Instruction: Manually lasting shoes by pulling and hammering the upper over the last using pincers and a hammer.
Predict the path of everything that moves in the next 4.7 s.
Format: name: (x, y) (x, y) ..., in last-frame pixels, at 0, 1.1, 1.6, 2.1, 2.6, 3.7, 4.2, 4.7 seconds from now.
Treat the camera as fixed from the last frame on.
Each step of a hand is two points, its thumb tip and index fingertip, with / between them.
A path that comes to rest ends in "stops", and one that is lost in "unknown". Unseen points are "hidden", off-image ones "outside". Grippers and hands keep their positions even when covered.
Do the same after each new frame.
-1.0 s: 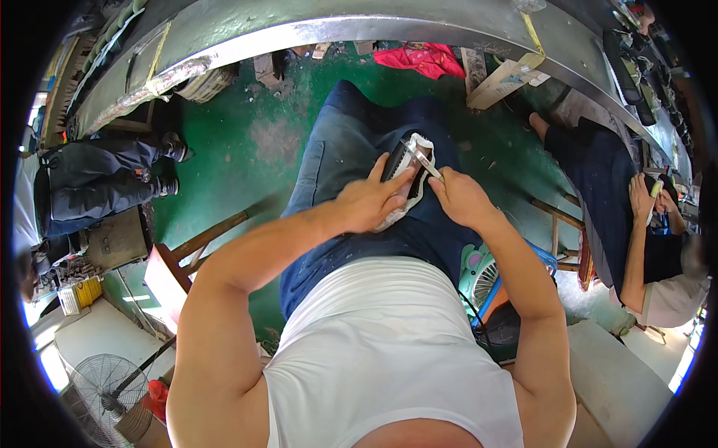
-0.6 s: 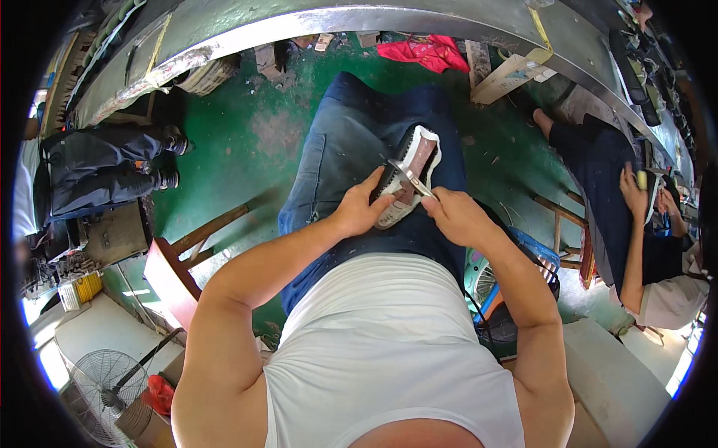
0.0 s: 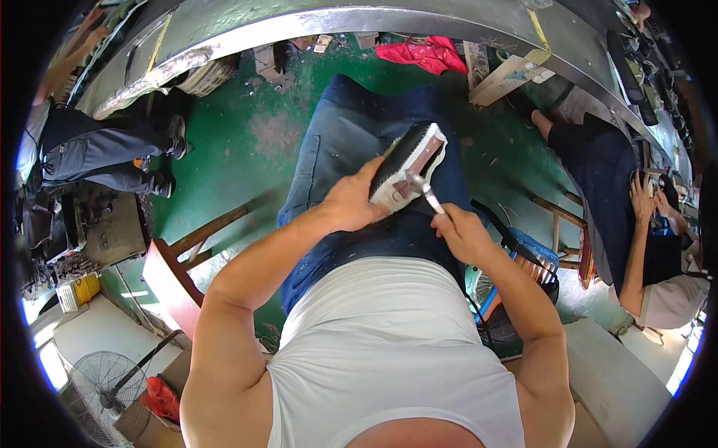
black shoe on a last: (406, 170) (413, 182) (401, 178) (407, 181) (407, 182) (401, 182) (411, 182) (415, 182)
metal lasting pincers: (433, 202) (439, 191) (427, 185) (440, 198) (443, 161) (423, 205) (439, 220) (445, 231)
left hand: (383, 211)/(376, 156) (407, 170)/(394, 176) (393, 148)/(402, 151) (420, 162)/(414, 155) (422, 166)/(409, 161) (414, 161)/(404, 158) (417, 186)/(404, 155) (407, 209)/(390, 156)
right hand: (435, 218)/(436, 216) (446, 202)/(441, 211) (429, 201)/(437, 201) (438, 208)/(432, 214) (449, 166)/(452, 183) (440, 215)/(443, 203) (455, 229)/(457, 222) (448, 247)/(454, 250)

